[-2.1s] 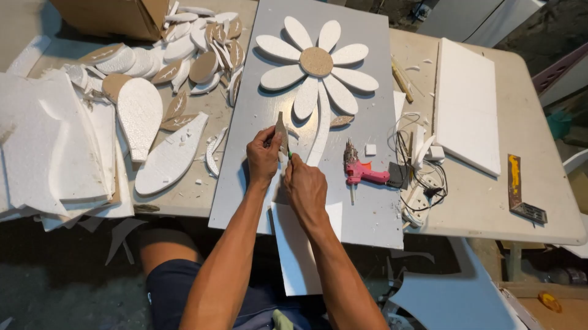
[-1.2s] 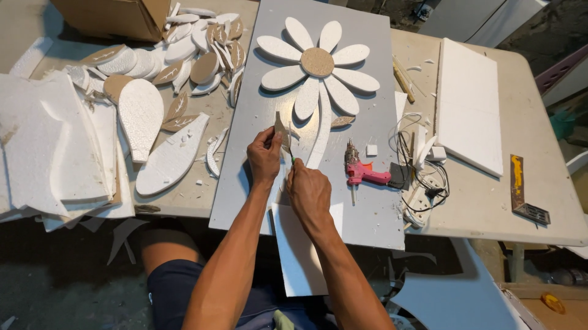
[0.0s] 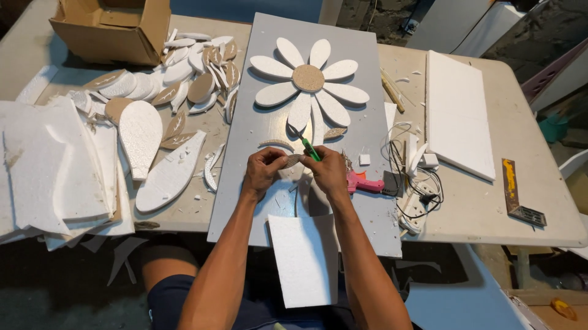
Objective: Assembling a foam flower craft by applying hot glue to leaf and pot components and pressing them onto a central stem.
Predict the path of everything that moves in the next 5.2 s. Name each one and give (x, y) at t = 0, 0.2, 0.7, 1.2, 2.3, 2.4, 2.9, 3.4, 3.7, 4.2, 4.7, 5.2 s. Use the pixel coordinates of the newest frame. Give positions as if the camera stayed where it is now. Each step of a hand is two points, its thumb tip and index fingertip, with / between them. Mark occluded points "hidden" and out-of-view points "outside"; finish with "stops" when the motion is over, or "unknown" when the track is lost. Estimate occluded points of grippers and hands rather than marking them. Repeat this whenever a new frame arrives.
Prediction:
brown foam leaf with white veins: (291, 160) (290, 145) (278, 143) (270, 138) (293, 141) (293, 141) (294, 140) (288, 136) (287, 136) (287, 137) (288, 137) (297, 140)
green-handled craft knife: (308, 147) (322, 145) (337, 157) (322, 161) (322, 161) (322, 162) (323, 162) (312, 159) (310, 162) (306, 160) (373, 165) (387, 196)
left hand: (289, 157)/(287, 154) (274, 144)/(273, 137) (278, 143)/(278, 142) (272, 140)/(268, 136) (298, 145)/(288, 140) (298, 144)/(289, 140) (298, 143)/(289, 139) (295, 138)/(285, 137) (293, 139)/(284, 137) (293, 138)/(284, 137) (294, 139)/(284, 136) (301, 143)/(291, 139)
right hand: (298, 157)/(305, 153) (305, 149)/(312, 150) (321, 160)/(321, 160) (312, 165)/(316, 165) (313, 165)/(316, 165) (313, 165)/(316, 165) (312, 165)/(315, 165) (313, 167)/(317, 159) (310, 171)/(314, 165) (305, 168)/(306, 166) (366, 176)/(369, 169) (385, 205)/(397, 191)

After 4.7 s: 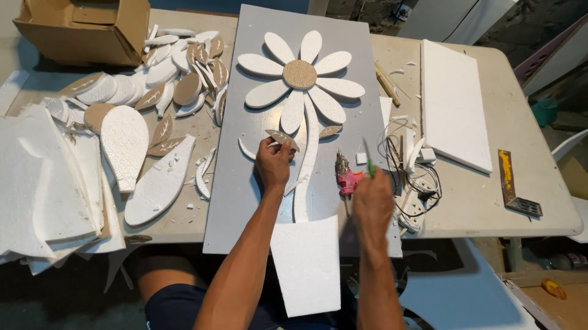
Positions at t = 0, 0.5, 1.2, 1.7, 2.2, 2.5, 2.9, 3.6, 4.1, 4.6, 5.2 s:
green-handled craft knife: (370, 166) (385, 196) (387, 217) stops
pink hot glue gun: (348, 180) (348, 180) (348, 180) (348, 180) (348, 180) (348, 180) (348, 180) (364, 153) (336, 154) (331, 154) (342, 160)
left hand: (289, 142)/(277, 138) (296, 145)/(285, 141) (299, 148)/(292, 145) (302, 155)/(297, 154) (303, 154)/(295, 155) (301, 154)/(293, 154) (303, 154)/(296, 153) (291, 154)/(284, 149) (288, 152)/(280, 149) stops
right hand: (365, 180)/(367, 172) (384, 206)/(396, 191) (307, 171)/(314, 165) (309, 172)/(317, 161) (312, 172)/(320, 160) (312, 173)/(319, 161) (311, 173)/(318, 161) (367, 163)/(366, 146) (337, 156)/(334, 175) (332, 158)/(332, 172) (343, 168)/(344, 156)

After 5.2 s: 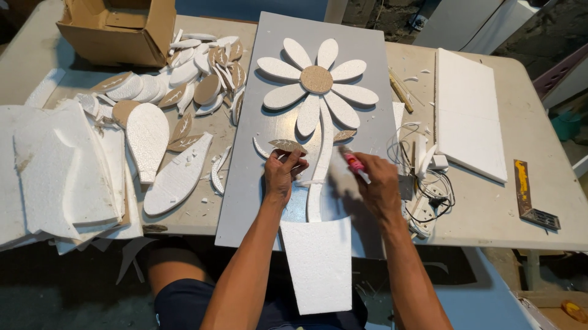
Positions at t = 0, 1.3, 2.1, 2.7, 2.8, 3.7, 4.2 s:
brown foam leaf with white veins: (288, 146) (305, 147) (305, 145) (309, 145) (303, 145) (296, 153) (300, 155)
pink hot glue gun: (352, 160) (376, 168) stops
white foam flower with stem and pot: (327, 142) (327, 142) (328, 137) (338, 131) (336, 131) (328, 138) (330, 138)
left hand: (300, 149)/(292, 149) (312, 156)/(304, 151) (318, 157)/(313, 157) (326, 160)/(324, 165) (323, 159)/(321, 163) (316, 165)/(312, 165) (316, 169)/(311, 167)
right hand: (352, 169)/(354, 157) (326, 168)/(329, 164) (325, 167)/(330, 161) (328, 172)/(334, 155) (324, 173)/(331, 155) (319, 180)/(326, 161) (322, 181)/(328, 162)

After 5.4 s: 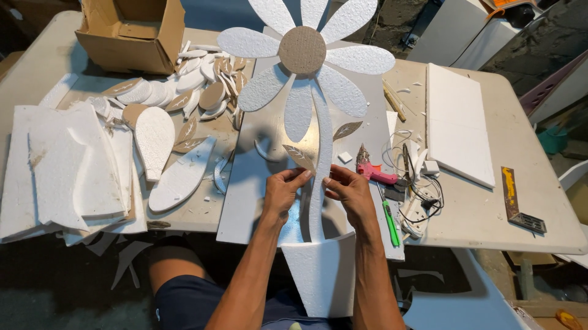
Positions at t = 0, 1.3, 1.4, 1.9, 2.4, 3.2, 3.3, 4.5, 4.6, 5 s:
brown foam leaf with white veins: (299, 157) (312, 136) (312, 136) (312, 147) stops
white foam flower with stem and pot: (325, 141) (337, 129) (336, 130) (332, 139) stops
curved foam offcut: (263, 154) (263, 154) (263, 154) (262, 152) (218, 134) stops
left hand: (317, 171)/(310, 171) (285, 171)/(291, 163) (300, 187)/(306, 171) (293, 180)/(294, 166) (259, 162)/(255, 155) (282, 154)/(280, 155) (299, 151)/(296, 156) (320, 159)/(311, 156) stops
right hand: (317, 179)/(323, 163) (327, 160)/(331, 150) (326, 159)/(330, 151) (328, 166)/(332, 160) stops

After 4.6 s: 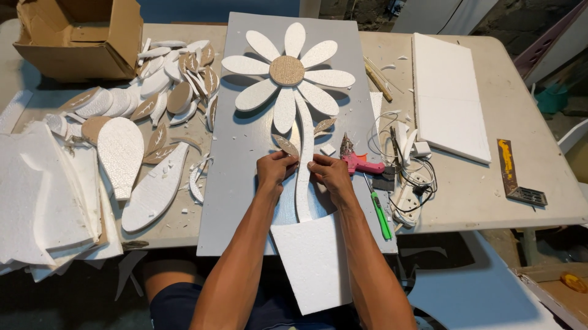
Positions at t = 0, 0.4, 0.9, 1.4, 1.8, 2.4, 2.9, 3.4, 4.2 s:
brown foam leaf with white veins: (286, 146) (286, 145) (285, 145) (286, 145) (288, 143) (287, 144) (285, 145) (273, 143) (273, 143)
white foam flower with stem and pot: (308, 135) (308, 135) (308, 135) (307, 134) (309, 134) (309, 134) (308, 133) (309, 133) (295, 133)
left hand: (300, 156)/(292, 153) (300, 156)/(292, 153) (299, 156)/(288, 155) (298, 156)/(286, 155) (298, 157)/(283, 155) (299, 157)/(286, 154) (298, 157)/(285, 155) (266, 161)/(265, 161) (248, 158)/(253, 163)
right hand: (307, 164)/(313, 156) (306, 164)/(312, 155) (306, 165)/(311, 156) (306, 164)/(312, 156) (306, 163)/(312, 156) (306, 164)/(313, 156) (306, 163)/(313, 156) (304, 162)/(312, 155) (301, 173)/(299, 170)

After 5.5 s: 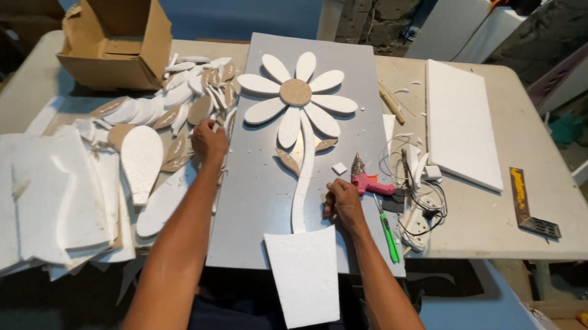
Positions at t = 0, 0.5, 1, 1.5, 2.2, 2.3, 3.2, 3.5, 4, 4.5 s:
second brown foam leaf: (230, 124) (230, 124) (228, 124) (221, 112) (325, 185) (331, 185) (325, 192) (324, 192) (326, 192) (275, 189)
left hand: (220, 129)/(214, 124) (219, 132)/(218, 134) (227, 132)/(217, 136) (213, 118)/(209, 110) (308, 165)/(303, 156) (297, 174)/(293, 170) (296, 206)/(293, 195) (296, 206)/(293, 196) (295, 207)/(293, 196) (276, 185)/(273, 182)
right hand: (326, 183)/(328, 193) (326, 181)/(328, 194) (325, 181)/(327, 193) (326, 181)/(329, 193) (318, 187)/(321, 179) (324, 188)/(331, 182) (319, 193)/(329, 192) (319, 193)/(327, 192) (325, 189)/(328, 181) (299, 182)/(302, 182)

